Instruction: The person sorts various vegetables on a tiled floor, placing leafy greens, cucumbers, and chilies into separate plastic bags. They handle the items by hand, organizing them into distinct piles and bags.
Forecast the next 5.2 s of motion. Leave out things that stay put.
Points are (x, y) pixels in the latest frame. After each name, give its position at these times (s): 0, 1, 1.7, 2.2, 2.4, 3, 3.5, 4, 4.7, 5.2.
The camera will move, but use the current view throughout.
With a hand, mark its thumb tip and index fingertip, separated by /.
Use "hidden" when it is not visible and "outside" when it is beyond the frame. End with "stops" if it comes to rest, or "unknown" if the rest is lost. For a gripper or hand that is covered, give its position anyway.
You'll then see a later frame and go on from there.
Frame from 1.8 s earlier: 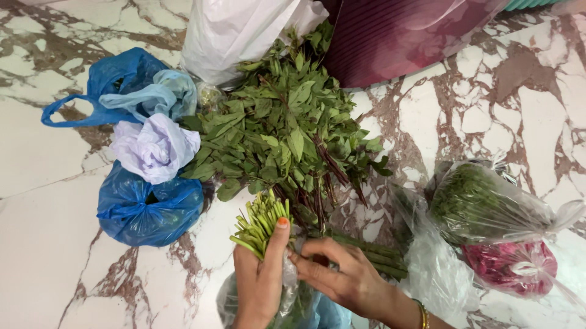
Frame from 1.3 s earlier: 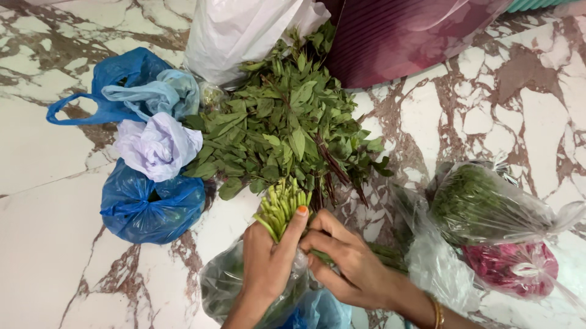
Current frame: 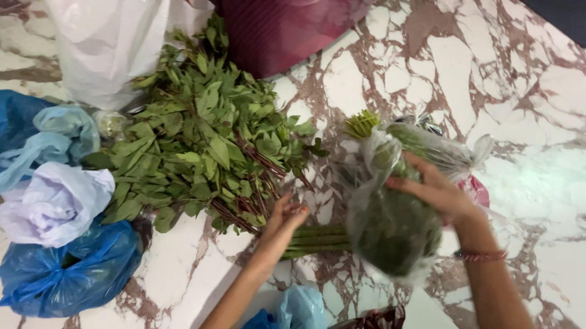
clear plastic bag of pale-stemmed greens: (392, 208) (406, 151) (370, 153) (358, 160) stops
lavender-white plastic bag: (55, 203) (55, 203) (55, 203) (55, 203) (55, 203) (69, 203) outside (136, 230) (223, 214) (236, 213)
left hand: (305, 210)/(288, 195) (325, 257)/(331, 223) (326, 251)/(340, 221) (191, 210)/(147, 191) (113, 226)/(24, 210) (67, 251)/(26, 235) outside (94, 294)/(80, 297) (126, 283)/(107, 291) (200, 291)/(171, 253)
right hand: (388, 179)/(387, 153) (418, 115)/(426, 99) (374, 131)/(375, 125) (345, 182)/(343, 163) (317, 207)/(316, 188) (202, 247)/(200, 187) (229, 231)/(215, 201) (250, 234)/(241, 203) (276, 207)/(275, 206) (267, 192)/(253, 193)

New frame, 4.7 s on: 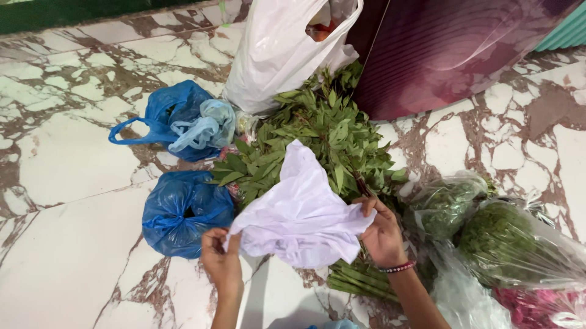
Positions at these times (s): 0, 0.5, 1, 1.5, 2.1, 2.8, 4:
lavender-white plastic bag: (300, 215) (314, 217) (289, 213) (283, 196) (270, 202) (272, 204) (251, 175)
bunch of red-stemmed leafy greens: hidden hidden hidden hidden (360, 177) (349, 155) (297, 219)
left hand: (237, 231)/(225, 232) (305, 251)/(299, 211) (275, 221)/(271, 218) (267, 252)/(276, 205) (249, 240)/(245, 180) (260, 223)/(250, 180) (233, 227)/(230, 170)
right hand: (368, 214)/(369, 213) (362, 200)/(351, 197) (294, 245)/(297, 241) (283, 228)/(283, 218) (297, 226)/(290, 221) (346, 185)/(360, 165) (343, 233)/(331, 213)

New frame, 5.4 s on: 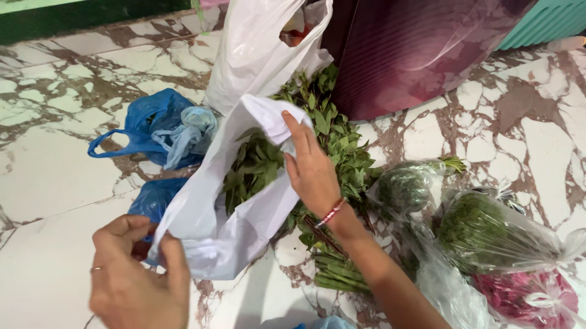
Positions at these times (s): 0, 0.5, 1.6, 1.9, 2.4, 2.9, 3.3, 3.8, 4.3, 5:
lavender-white plastic bag: (233, 196) (273, 188) (271, 197) (273, 198) (272, 197) (266, 194) (261, 194) (262, 187) (257, 186) (250, 187)
bunch of red-stemmed leafy greens: (252, 172) (271, 174) (275, 184) (275, 186) (273, 184) (270, 181) (263, 202) (268, 211) (271, 210) (313, 245)
bunch of red-stemmed leafy greens: (328, 119) (328, 119) (328, 119) (339, 114) (381, 132) (372, 163) (356, 157) (347, 181) stops
left hand: (166, 236)/(143, 231) (213, 239)/(221, 187) (224, 242)/(220, 201) (218, 243)/(213, 203) (226, 232)/(221, 194) (232, 236)/(223, 186) (225, 258)/(212, 200) (237, 273)/(234, 209) (239, 276)/(235, 207) (234, 252)/(215, 189)
right hand: (284, 154)/(289, 118) (314, 200)/(316, 191) (326, 168)/(342, 152) (346, 167)/(360, 155) (405, 179)/(390, 163) (407, 217)/(407, 194) (382, 196)/(386, 174) (266, 236)/(275, 226) (270, 194)/(275, 191) (381, 279)/(359, 240)

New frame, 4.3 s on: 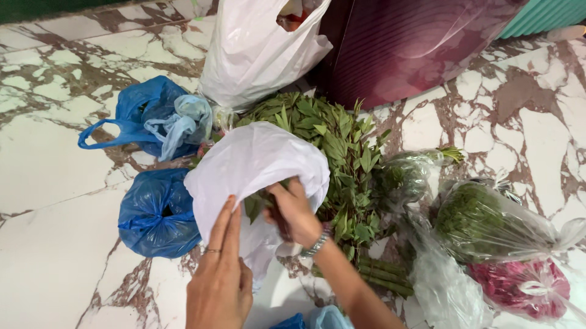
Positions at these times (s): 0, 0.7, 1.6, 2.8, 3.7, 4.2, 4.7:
lavender-white plastic bag: (256, 178) (250, 179) (269, 187) (247, 169) (263, 163) (243, 192) (200, 244)
bunch of red-stemmed leafy greens: (270, 203) (313, 239) (428, 183) stops
bunch of red-stemmed leafy greens: (350, 178) (350, 178) (354, 175) (315, 226) (293, 217) (309, 224) (333, 265)
left hand: (237, 269)/(234, 199) (232, 244)/(213, 181) (238, 242)/(229, 184) (266, 250)/(278, 179) (186, 258)/(179, 229) (239, 291)/(227, 276) (220, 237)/(212, 204)
right hand: (269, 187)/(274, 183) (381, 274)/(359, 234) (342, 199)/(369, 184) (350, 223)/(335, 209) (323, 164)/(318, 158) (311, 172)/(296, 174) (363, 264)/(328, 244)

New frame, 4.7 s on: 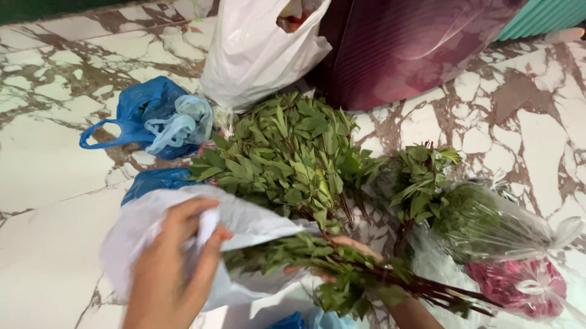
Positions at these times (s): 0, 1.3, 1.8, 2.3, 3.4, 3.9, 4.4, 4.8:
lavender-white plastic bag: (197, 242) (215, 190) (214, 183) (217, 183) (215, 188) (206, 184) (214, 188) (204, 188)
bunch of red-stemmed leafy greens: (330, 263) (290, 245) (295, 256) (300, 266) (318, 301) (305, 282) (304, 275) (298, 292)
bunch of red-stemmed leafy greens: (284, 174) (284, 174) (284, 174) (297, 149) (277, 266) (258, 240) (257, 225) (257, 232)
left hand: (216, 235)/(208, 203) (255, 214)/(258, 185) (263, 209)/(262, 183) (266, 211)/(266, 190) (283, 188)/(284, 157) (257, 186)/(259, 155) (243, 199)/(242, 167) (257, 190)/(259, 191)
right hand: (361, 264)/(326, 244) (268, 226)/(266, 207) (308, 183)/(313, 164) (291, 194)/(313, 167) (304, 274)/(296, 242) (288, 246)/(277, 226) (268, 222)/(275, 213) (244, 244)/(242, 212)

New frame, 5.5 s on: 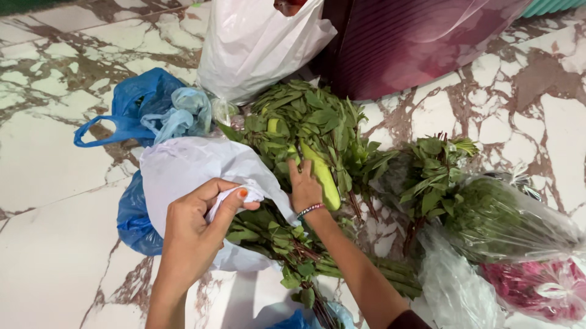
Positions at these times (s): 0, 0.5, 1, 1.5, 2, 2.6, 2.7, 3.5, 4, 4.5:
lavender-white plastic bag: (201, 183) (206, 183) (199, 184) (197, 187) (199, 187) (215, 195) (212, 195) (204, 191) (207, 178) (202, 179)
bunch of red-stemmed leafy greens: (295, 272) (298, 273) (298, 279) (304, 290) (310, 301) (304, 288) (301, 289) (299, 281) (296, 261) (293, 263)
bunch of red-stemmed leafy greens: (273, 154) (290, 152) (329, 182) (292, 258) (262, 262) (286, 255) (290, 250) (277, 238) (281, 187) (270, 185)
bunch of red-stemmed leafy greens: (319, 123) (319, 123) (319, 123) (319, 123) (319, 123) (319, 123) (319, 123) (319, 123) (319, 123) (308, 103)
left hand: (239, 193)/(247, 193) (246, 194)/(253, 196) (247, 189)/(254, 188) (253, 199)/(258, 185) (256, 209)/(265, 189) (292, 231)/(299, 209) (294, 231)/(300, 208) (265, 202)/(277, 180) (264, 201)/(271, 183) (259, 200)/(268, 179)
right hand: (294, 190)/(289, 161) (307, 185)/(313, 154) (365, 213)/(375, 187) (334, 251)/(321, 228) (286, 239)/(276, 222) (262, 223)/(257, 210) (255, 226)/(251, 213) (306, 222)/(292, 212) (317, 152)/(343, 137) (338, 151)/(346, 145)

